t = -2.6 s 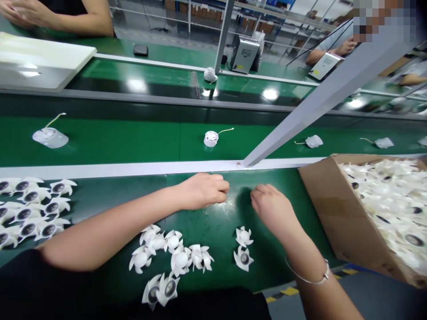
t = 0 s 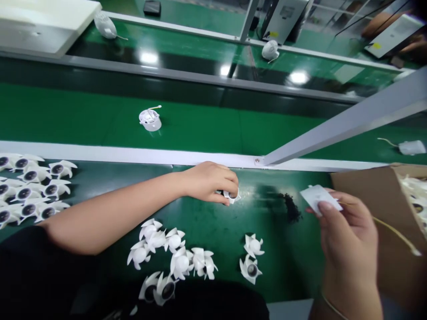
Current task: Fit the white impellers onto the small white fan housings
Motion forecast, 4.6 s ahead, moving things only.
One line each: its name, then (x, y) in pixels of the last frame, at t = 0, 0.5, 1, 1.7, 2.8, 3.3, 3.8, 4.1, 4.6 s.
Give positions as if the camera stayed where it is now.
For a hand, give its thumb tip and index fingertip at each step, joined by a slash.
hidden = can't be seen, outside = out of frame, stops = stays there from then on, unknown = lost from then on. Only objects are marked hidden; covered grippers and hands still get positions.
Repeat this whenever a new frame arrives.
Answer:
white fan housing with wire: (320, 200) (256, 201) (239, 195) (42, 102) stops
white fan housing with wire: (412, 148) (412, 148) (412, 148) (412, 148) (412, 148) (412, 148) (412, 148) (412, 148) (351, 141)
white impeller: (253, 244) (253, 244) (253, 244) (255, 249) (237, 201) (233, 203) (237, 204) stops
left hand: (233, 204)/(236, 198) (239, 191)/(238, 182) (242, 192)/(238, 188) (237, 236)/(263, 254) (241, 215)/(244, 197) (233, 214)/(237, 205) (234, 215)/(240, 203) (233, 216)/(239, 202) (232, 217)/(242, 200)
right hand: (324, 198)/(336, 195) (254, 213)/(256, 203) (240, 206)/(236, 198) (284, 176)/(293, 157) (251, 211)/(249, 214) (243, 208)/(240, 210) (268, 214)/(259, 200) (310, 165)/(315, 155) (321, 152)/(353, 145)

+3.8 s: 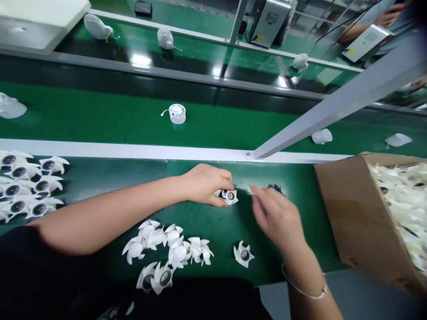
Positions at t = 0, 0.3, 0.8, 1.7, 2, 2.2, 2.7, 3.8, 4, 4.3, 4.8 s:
white fan housing with wire: (322, 136) (322, 136) (318, 125) (233, 183) (227, 174) outside stops
white impeller: (244, 254) (244, 254) (244, 254) (244, 254) (244, 254) (246, 256) (239, 237) (227, 190) stops
left hand: (226, 204)/(232, 193) (225, 205)/(231, 193) (225, 205)/(233, 190) (232, 181)/(233, 173) (251, 250)/(254, 238) (235, 267)/(249, 260) (234, 276)/(240, 238) (226, 199)/(231, 187) (228, 201)/(235, 189) (232, 200)/(233, 194) (233, 202)/(233, 194)
right hand: (256, 201)/(248, 189) (294, 157)/(298, 147) (302, 144)/(329, 137) (236, 196)/(234, 189) (238, 188)/(235, 175) (274, 178)/(281, 163) (260, 192)/(258, 194) (231, 198)/(228, 195) (246, 198)/(241, 192) (294, 174)/(290, 171) (308, 131)/(317, 133)

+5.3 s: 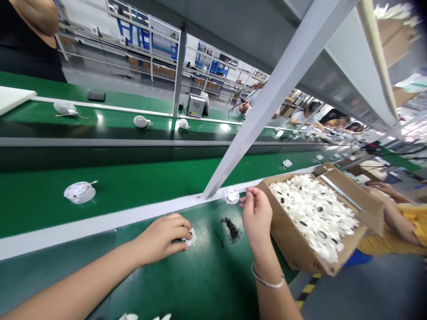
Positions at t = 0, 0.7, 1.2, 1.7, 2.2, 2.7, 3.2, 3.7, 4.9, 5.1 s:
white fan housing with wire: (232, 196) (187, 225) (167, 248) (172, 243) (175, 214) (29, 240) stops
white impeller: (190, 236) (187, 240) (181, 242) hidden hidden hidden hidden hidden hidden hidden
white impeller: outside outside outside outside outside outside (223, 319) (198, 242) (187, 217) (187, 217)
white impeller: outside outside outside outside outside (159, 291) (171, 259) stops
left hand: (190, 248)/(192, 242) (188, 255)/(188, 243) (186, 228)/(186, 226) (186, 233)/(186, 228) outside/(165, 247) outside/(171, 288) outside/(233, 311) (213, 262)/(197, 240) (195, 226)/(191, 214) (194, 226)/(190, 216)
right hand: (249, 194)/(245, 191) (198, 230)/(199, 216) (190, 247)/(190, 242) (186, 243)/(186, 238) (192, 216)/(191, 195) (213, 220)/(213, 223) (226, 227)/(226, 233) (221, 231)/(224, 240) (193, 216)/(194, 217) (192, 215)/(194, 215)

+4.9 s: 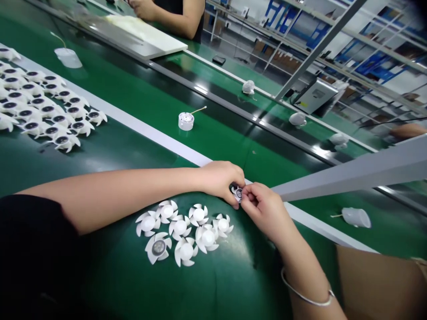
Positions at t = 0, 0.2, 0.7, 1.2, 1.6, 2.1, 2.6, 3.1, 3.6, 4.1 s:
white fan housing with wire: (356, 217) (356, 217) (356, 217) (336, 204) (275, 208) (252, 207) (161, 107) stops
white impeller: (238, 193) (238, 192) (239, 193) (239, 207) (240, 207) hidden hidden hidden hidden hidden
white impeller: (223, 225) (223, 225) (223, 225) (223, 225) (223, 225) (223, 225) (223, 225) (226, 245) (234, 221) (242, 215)
left hand: (238, 208)/(240, 194) (238, 208)/(239, 195) (236, 208)/(244, 194) (235, 221)/(256, 204) (255, 184)/(254, 185) (248, 205)/(249, 193) (249, 207)/(240, 198) (225, 259)/(237, 248) (234, 230)/(238, 227) (241, 227)/(256, 214)
right hand: (243, 197)/(243, 200) (242, 196)/(243, 198) (295, 212)/(293, 218) (327, 208)/(336, 200) (261, 223)/(267, 214) (244, 218)/(242, 208) (279, 219)/(277, 204) (269, 245)/(258, 251) (265, 239)/(264, 250) (270, 239)/(266, 244)

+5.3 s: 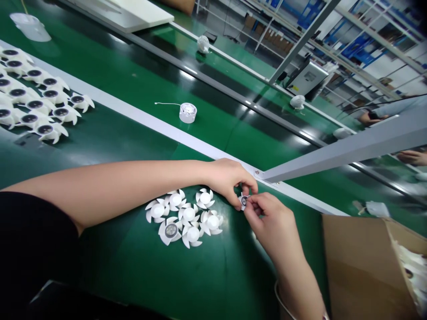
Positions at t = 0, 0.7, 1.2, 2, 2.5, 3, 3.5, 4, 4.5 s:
white fan housing with wire: (378, 209) (378, 209) (378, 209) (378, 209) (346, 173) (317, 155) (281, 153) (266, 163) (262, 194)
white impeller: (244, 201) (244, 199) (244, 197) (245, 196) (245, 196) (245, 192) (246, 190) hidden hidden
left hand: (239, 208)/(253, 197) (238, 205)/(252, 194) (239, 205)/(252, 193) (242, 204)/(252, 193) (243, 204)/(252, 194) (244, 202)/(255, 190) (246, 204)/(259, 182) (257, 187)/(253, 182) (238, 213)/(233, 194)
right hand: (248, 203)/(246, 206) (296, 196)/(290, 192) (302, 186)/(302, 183) (323, 189)/(332, 193) (318, 185)/(327, 189) (346, 189)/(356, 182) (263, 196)/(265, 187) (253, 200)/(250, 195) (251, 207)/(247, 199)

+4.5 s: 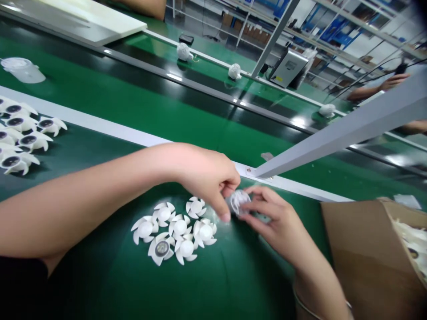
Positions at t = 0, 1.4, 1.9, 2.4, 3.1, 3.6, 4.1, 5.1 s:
white fan housing with wire: (240, 203) (21, 68) stops
white fan housing with wire: (407, 202) (407, 202) (407, 202) (407, 202) (407, 202) hidden hidden (236, 194)
white impeller: (205, 232) (215, 203) (242, 195) (235, 199) (237, 197) (237, 197) (236, 198) hidden
left hand: (227, 221)/(220, 200) (211, 218)/(223, 221) (237, 210)/(245, 197) (230, 209)/(236, 198) (230, 208)/(237, 196) (230, 209)/(237, 196) (228, 208)/(236, 195) (242, 191)/(244, 187)
right hand: (243, 209)/(238, 202) (271, 219)/(272, 229) (266, 213)/(268, 219) (239, 201)/(238, 204) (286, 187)/(283, 189) (321, 167)/(324, 163) (313, 163)/(325, 159) (237, 205)/(238, 199)

